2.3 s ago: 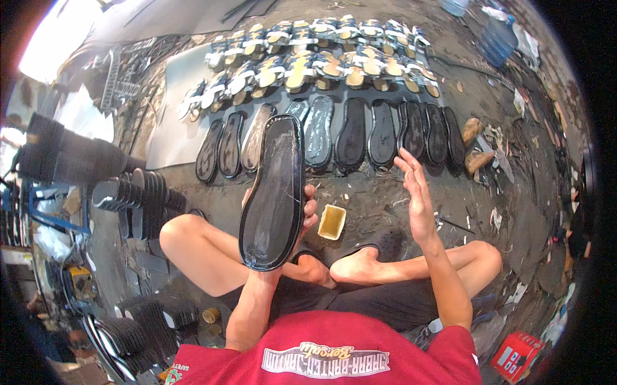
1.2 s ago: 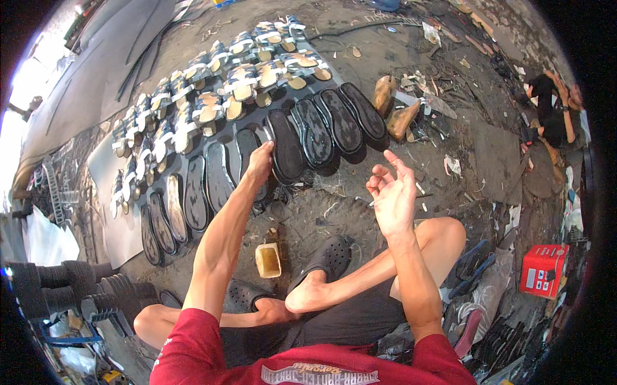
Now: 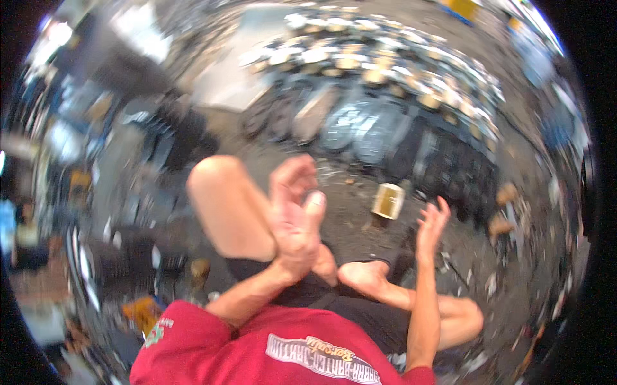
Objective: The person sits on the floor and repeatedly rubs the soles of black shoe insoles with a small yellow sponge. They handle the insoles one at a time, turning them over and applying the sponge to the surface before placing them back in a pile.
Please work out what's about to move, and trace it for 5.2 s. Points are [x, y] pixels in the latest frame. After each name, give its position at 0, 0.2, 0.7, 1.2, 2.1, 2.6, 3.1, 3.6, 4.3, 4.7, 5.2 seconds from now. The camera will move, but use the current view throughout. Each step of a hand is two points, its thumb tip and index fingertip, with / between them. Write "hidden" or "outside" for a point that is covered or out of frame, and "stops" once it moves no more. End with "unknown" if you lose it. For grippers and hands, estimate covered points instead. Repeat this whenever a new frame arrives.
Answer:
black shoe sole: [235, 175] [235, 175] [196, 189] [131, 217] [350, 203] [347, 205] [347, 211] [346, 229] [335, 235] [330, 238] [328, 237]
left hand: [311, 196]/[293, 161] [145, 179]/[142, 174] [220, 207]/[202, 206] [108, 220]/[119, 186] [312, 178]/[365, 168] [328, 210]/[364, 184] [323, 200]/[363, 189] [325, 181]/[368, 181] [325, 171]/[373, 187] [327, 169]/[369, 188] [328, 167]/[367, 176]
right hand: [429, 206]/[439, 196] [428, 194]/[439, 182] [380, 214]/[389, 205] [401, 190]/[395, 195] [397, 206]/[394, 150] [359, 215]/[397, 154] [359, 210]/[393, 152] unknown

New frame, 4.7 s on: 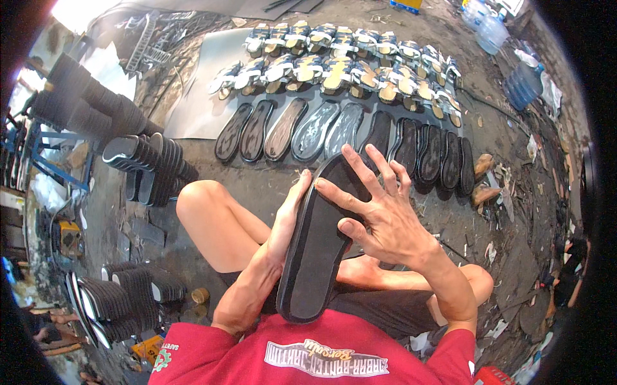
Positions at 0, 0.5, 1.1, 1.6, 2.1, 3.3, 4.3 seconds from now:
black shoe sole: [318, 238] [315, 238] [315, 227] [315, 223] [333, 214] [291, 218] [289, 220]
left hand: [301, 172]/[344, 183] [302, 170]/[340, 173] [284, 165]/[328, 163] [304, 159]/[339, 169] [273, 216]/[307, 168] [231, 192]/[269, 168] [241, 247]/[264, 181]
right hand: [336, 226]/[322, 188] [329, 245]/[314, 212] [316, 278]/[301, 245] [342, 259]/[318, 216] [340, 241]/[366, 143] [407, 177]/[384, 168] [282, 257]/[292, 199]

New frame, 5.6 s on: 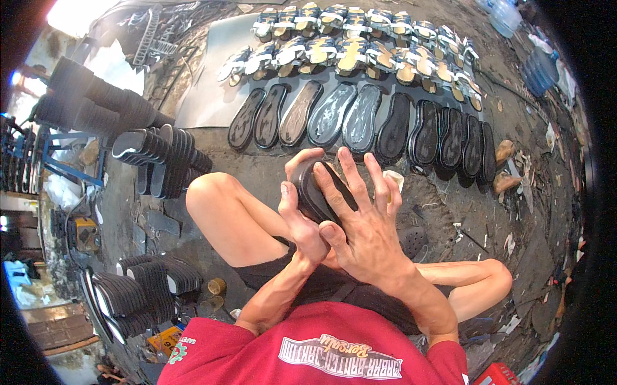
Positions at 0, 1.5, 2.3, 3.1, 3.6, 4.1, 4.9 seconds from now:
black shoe sole: [318, 194] [333, 235] [301, 250] [301, 227] [320, 215] [308, 207] [329, 213]
left hand: [285, 181]/[317, 153] [291, 166]/[335, 157] [311, 158]/[357, 176] [284, 141]/[331, 143] [293, 182]/[335, 177] [287, 184]/[325, 177] [308, 183]/[342, 181]
right hand: [318, 225]/[320, 171] [330, 209]/[321, 165] [346, 215]/[328, 179] [348, 268]/[320, 213] [400, 184]/[399, 162] [400, 180]/[400, 178] [341, 224]/[347, 185]

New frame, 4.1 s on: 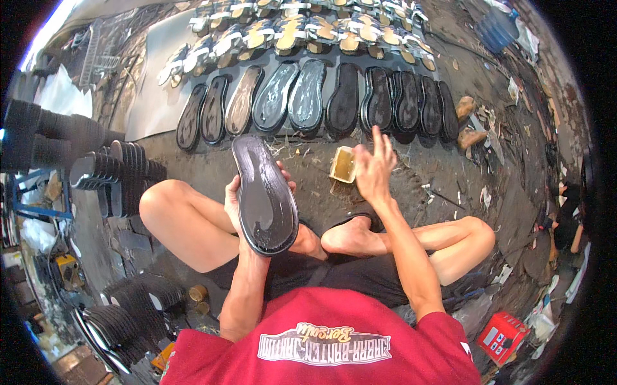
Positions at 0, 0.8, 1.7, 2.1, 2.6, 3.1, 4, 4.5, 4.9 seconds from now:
black shoe sole: [264, 195] [283, 199] [281, 198] [277, 197] [282, 199] [275, 196] [271, 190] [264, 194] [275, 197]
left hand: [238, 175]/[277, 161] [258, 171]/[293, 162] [261, 172]/[290, 164] [262, 169]/[295, 160] [267, 171]/[299, 158] [265, 164]/[302, 159] [251, 171]/[280, 164] [249, 173]/[291, 158] [252, 173]/[307, 165]
right hand: [360, 151]/[360, 149] [297, 209]/[298, 166] [300, 206]/[281, 170] [295, 224]/[272, 190] [288, 252]/[264, 223] [314, 243]/[279, 217] [305, 206]/[295, 174] [403, 143]/[356, 114] [404, 157]/[358, 106]

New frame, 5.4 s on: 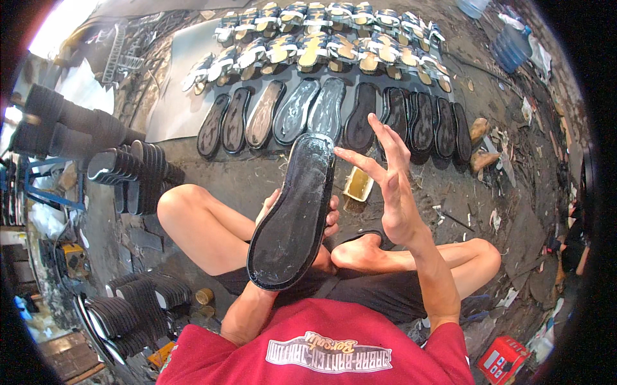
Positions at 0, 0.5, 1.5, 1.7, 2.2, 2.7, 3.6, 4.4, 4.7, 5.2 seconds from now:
black shoe sole: [294, 212] [291, 211] [256, 163] [316, 125] [355, 117] [364, 117] stops
left hand: [277, 185]/[327, 183] [273, 189]/[323, 191] [233, 143]/[271, 135] [302, 111]/[322, 106] [351, 104]/[357, 107] [429, 248]/[440, 240] [337, 271]/[349, 252] [109, 171]/[119, 177] [105, 153]/[124, 155] [110, 163]/[120, 157]
right hand: [390, 180]/[344, 151] [361, 211]/[322, 189] [460, 178]/[443, 167] [464, 174]/[448, 160] [461, 187]/[450, 174] [534, 207]/[527, 183] unknown

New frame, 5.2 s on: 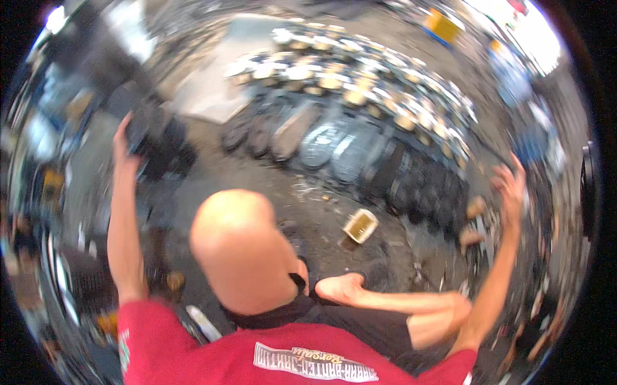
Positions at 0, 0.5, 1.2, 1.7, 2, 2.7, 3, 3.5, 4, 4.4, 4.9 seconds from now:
stack of black soles: [147, 130] [230, 188] [242, 195] [242, 195] [242, 195] [242, 195] [242, 195] [242, 195] hidden hidden hidden
black shoe sole: hidden hidden hidden [88, 202] [280, 219] [343, 223] [337, 232] [336, 258] [320, 264] [314, 260] [306, 261]
left hand: [130, 115]/[142, 113] [187, 201]/[192, 203] [162, 199]/[164, 202] [67, 188]/[82, 151] [221, 180]/[288, 159] [327, 258]/[344, 193] [297, 241]/[346, 210] [320, 217]/[351, 212] [320, 193]/[357, 201] stops
right hand: [504, 174]/[507, 157] [408, 209]/[413, 196] [344, 233]/[354, 226] [393, 219]/[375, 216] [482, 203]/[440, 196] [351, 269]/[379, 202] [345, 257]/[380, 195] [352, 240]/[371, 189] [356, 240]/[361, 190] [347, 249]/[346, 200] [335, 267]/[327, 225]

